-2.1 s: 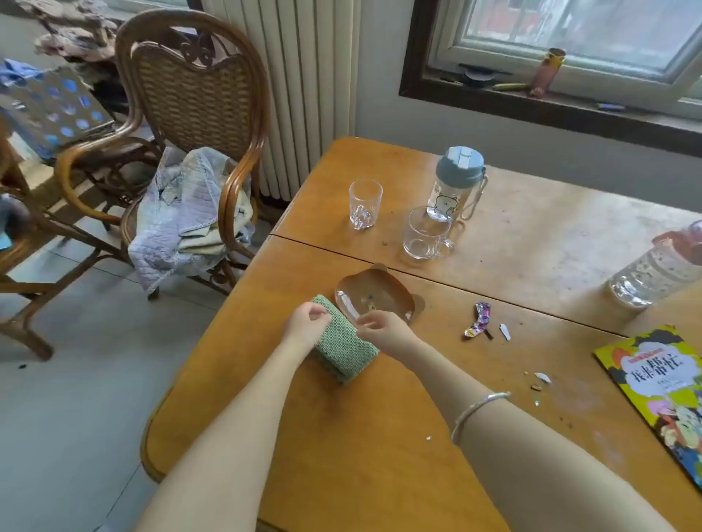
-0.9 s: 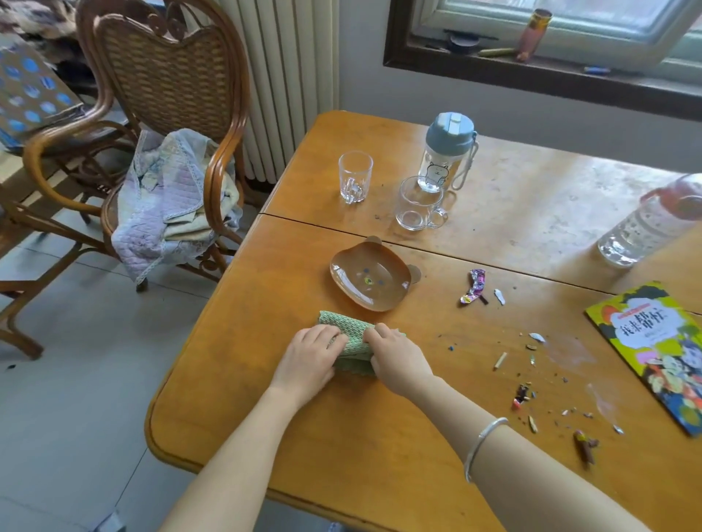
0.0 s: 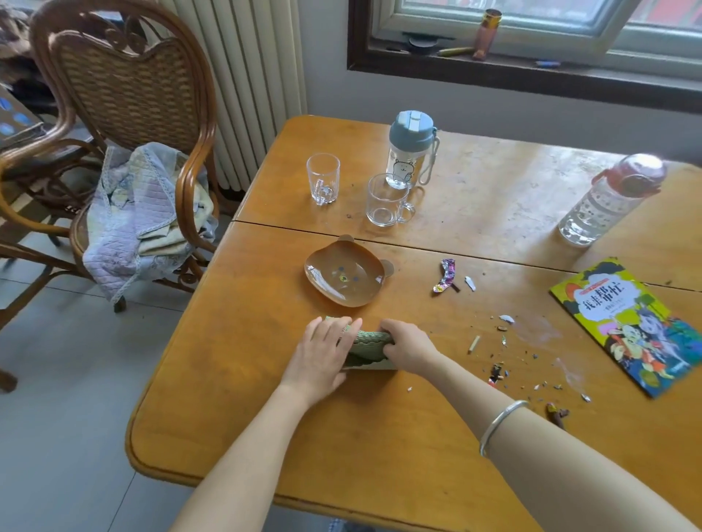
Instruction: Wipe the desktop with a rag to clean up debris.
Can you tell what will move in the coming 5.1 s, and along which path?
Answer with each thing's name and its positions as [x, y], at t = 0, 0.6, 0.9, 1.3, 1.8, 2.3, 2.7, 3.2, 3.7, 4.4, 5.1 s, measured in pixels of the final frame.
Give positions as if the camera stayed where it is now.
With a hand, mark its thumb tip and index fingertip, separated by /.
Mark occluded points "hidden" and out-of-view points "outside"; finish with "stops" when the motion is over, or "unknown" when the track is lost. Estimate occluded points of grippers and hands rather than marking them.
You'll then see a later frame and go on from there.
green rag: [367, 348] [377, 339] [406, 316] [447, 269] [457, 240] [435, 305] [419, 243] [399, 279] [443, 313] [461, 315] [478, 308]
purple candy wrapper: [446, 276] [446, 276] [446, 276] [446, 276] [446, 276] [449, 342] [450, 338] [450, 338] [458, 350] [446, 356] [438, 388]
left hand: [341, 384]/[355, 327] [357, 334]/[356, 337] [384, 308]/[399, 300] [429, 268]/[427, 259] [380, 301]/[386, 277] [376, 284]/[381, 268] [376, 261]/[380, 243] [371, 269]/[373, 256] [379, 294]/[389, 282] [412, 326]/[423, 318] [422, 334]/[432, 327]
right hand: [390, 343]/[379, 338] [359, 349]/[381, 345] [401, 314]/[406, 298] [474, 276]/[468, 263] [486, 253]/[465, 232] [467, 290]/[439, 296] [452, 250]/[428, 240] [429, 272]/[402, 279] [473, 298]/[444, 309] [492, 320]/[461, 320] [501, 322]/[481, 303]

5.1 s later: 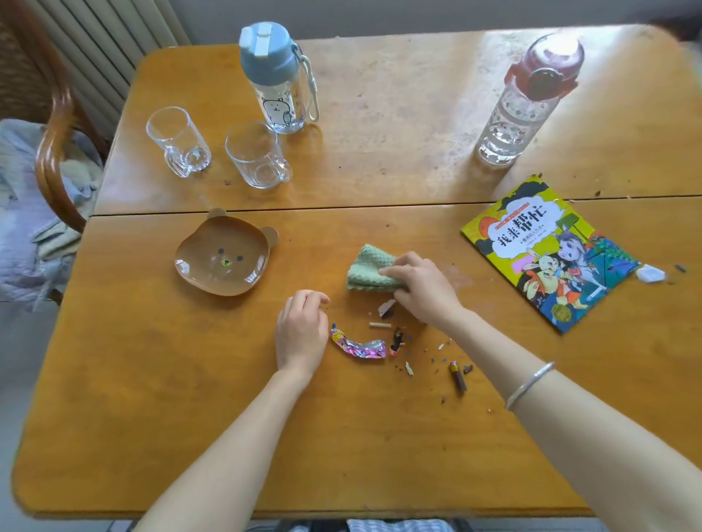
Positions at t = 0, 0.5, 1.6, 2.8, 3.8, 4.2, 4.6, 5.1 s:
green rag: [375, 272] [424, 257] [376, 307] [424, 325] [340, 319] [498, 356] [393, 361] [472, 319]
brown tube-shaped wrapper: [457, 377] [457, 377] [457, 377] hidden [354, 377] [359, 381] stops
left hand: [313, 315]/[324, 305] [312, 321]/[324, 314] [328, 315]/[336, 297] [349, 319]/[356, 306] [277, 340]/[285, 323] [342, 334]/[353, 321] [329, 344]/[339, 330] [318, 335]/[329, 322]
right hand: [400, 285]/[379, 265] [451, 275]/[430, 250] [407, 302]/[377, 293] [429, 350]/[428, 318] [360, 341]/[346, 311] [511, 388]/[512, 354] [392, 394]/[399, 357] [473, 344]/[486, 313]

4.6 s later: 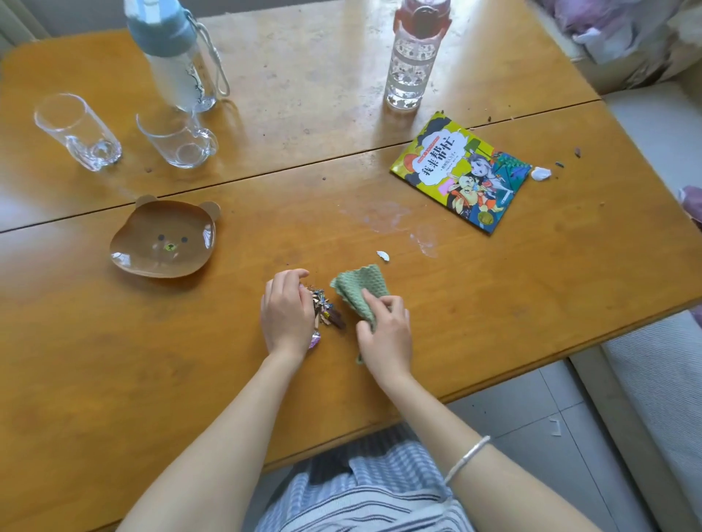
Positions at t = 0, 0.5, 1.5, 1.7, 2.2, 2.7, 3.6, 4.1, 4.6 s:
green rag: [361, 290] [418, 235] [424, 262] [459, 234] [505, 178] [495, 182] [517, 176] [475, 192] [437, 187]
colorful children's book: [461, 171] [461, 171] [461, 171] [461, 171] [465, 166] [461, 169] [480, 146] [432, 154] [304, 172]
left hand: [299, 287]/[304, 277] [285, 284]/[293, 272] [373, 271]/[380, 262] [408, 244]/[415, 234] [456, 199]/[441, 196] [456, 204]/[449, 209] [444, 173]/[437, 163] [382, 179]/[380, 162] [266, 188]/[260, 181]
right hand: [367, 318]/[364, 286] [423, 254]/[427, 227] [435, 274]/[428, 251] [471, 248]/[463, 226] [518, 190]/[508, 174] [509, 195]/[496, 181] [528, 191]/[524, 173] [485, 207]/[485, 188] [447, 202]/[446, 182]

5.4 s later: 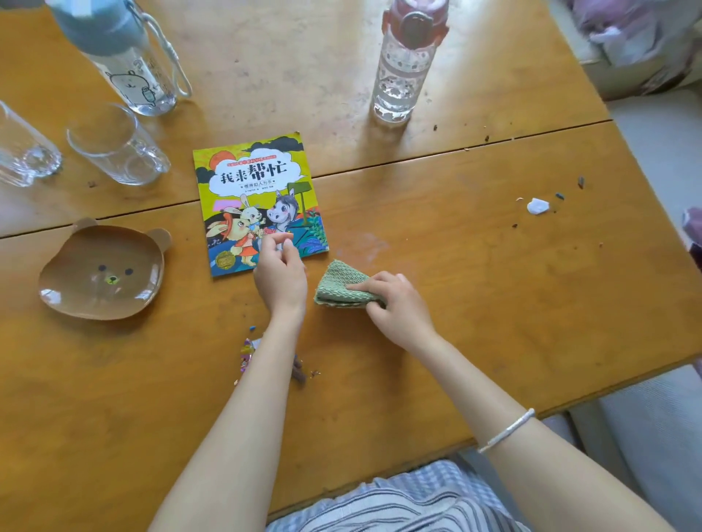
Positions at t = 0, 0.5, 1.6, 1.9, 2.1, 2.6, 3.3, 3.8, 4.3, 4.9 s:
green rag: [344, 286] [347, 299] [584, 191] [579, 175] [533, 187] [591, 157] [545, 176] [471, 226] [437, 237] [389, 231]
large white scrap: [537, 205] [537, 205] [537, 205] [537, 205] [519, 213] [502, 219] [502, 219] [465, 265] hidden hidden
left hand: [284, 240]/[294, 237] [305, 257]/[305, 237] [488, 210]/[493, 197] [492, 200]/[496, 189] [483, 199]/[485, 191] [476, 213]/[463, 190] [458, 222]/[446, 200] [427, 240]/[420, 230] [395, 264]/[386, 253] [348, 286]/[345, 271]
right hand: [372, 297]/[346, 281] [360, 322]/[340, 296] [604, 212]/[592, 190] [598, 192]/[585, 172] [555, 202]/[534, 187] [617, 173]/[601, 154] [568, 192]/[550, 172] [493, 238]/[471, 222] [453, 256]/[436, 235] [414, 251]/[390, 231]

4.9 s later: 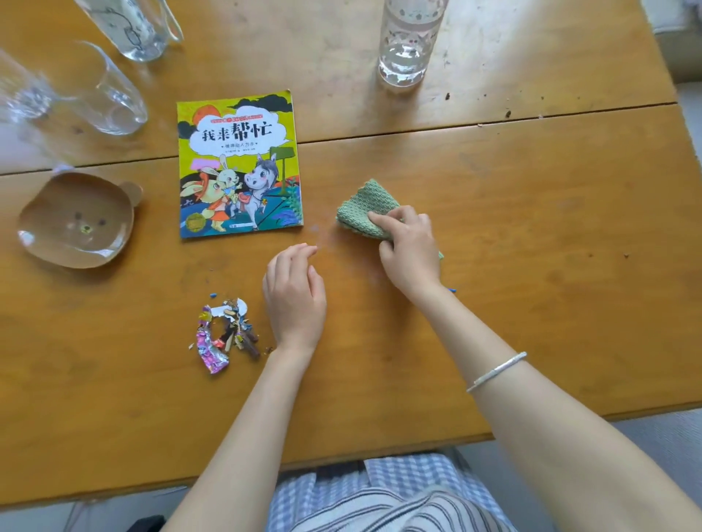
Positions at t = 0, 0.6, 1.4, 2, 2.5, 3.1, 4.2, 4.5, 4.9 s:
green rag: [369, 212] [423, 241] [379, 274] [473, 250] [636, 241] [541, 195] [567, 70] [465, 126] [485, 51]
large white scrap: hidden [411, 295] [357, 319] [293, 328] stops
left hand: [308, 266]/[313, 249] [289, 291]/[291, 271] [302, 288]/[312, 264] [388, 268]/[386, 242] [508, 246]/[511, 217] [492, 204]/[496, 184] [467, 110]/[467, 98] [432, 117]/[430, 111] [419, 116]/[417, 115]
right hand: [392, 237]/[371, 211] [444, 271]/[425, 241] [381, 305]/[381, 269] [478, 265]/[483, 233] [644, 257]/[657, 227] [546, 221]/[540, 193] [572, 85]/[567, 64] [482, 130]/[457, 124] [501, 66]/[484, 51]

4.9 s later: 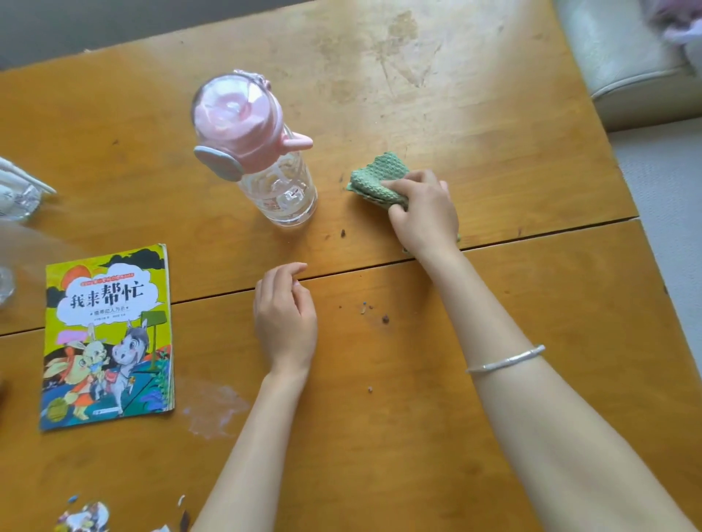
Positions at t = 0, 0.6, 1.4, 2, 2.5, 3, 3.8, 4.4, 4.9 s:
green rag: [381, 182] [341, 256] [356, 198] [276, 191] [270, 320] [357, 234] [360, 304] [320, 203] [240, 269]
clear water bottle with pink lid: [258, 150] [258, 150] [259, 161] [161, 178] [176, 193] [211, 201] [211, 200] [199, 188] [126, 194]
left hand: [292, 282]/[303, 266] [280, 287]/[274, 268] [315, 196]/[244, 187] [242, 210]/[179, 212] [246, 227]/[189, 224] [271, 230]/[208, 216] [254, 289]/[209, 265] [252, 210]/[183, 196] [188, 213]/[115, 209]
right hand: [399, 200]/[382, 179] [371, 256]/[350, 234] [376, 217]/[361, 193] [296, 200]/[277, 181] [286, 310]/[258, 307] [384, 253]/[357, 232] [389, 330]/[366, 293] [332, 232]/[325, 195] [260, 280]/[229, 265]

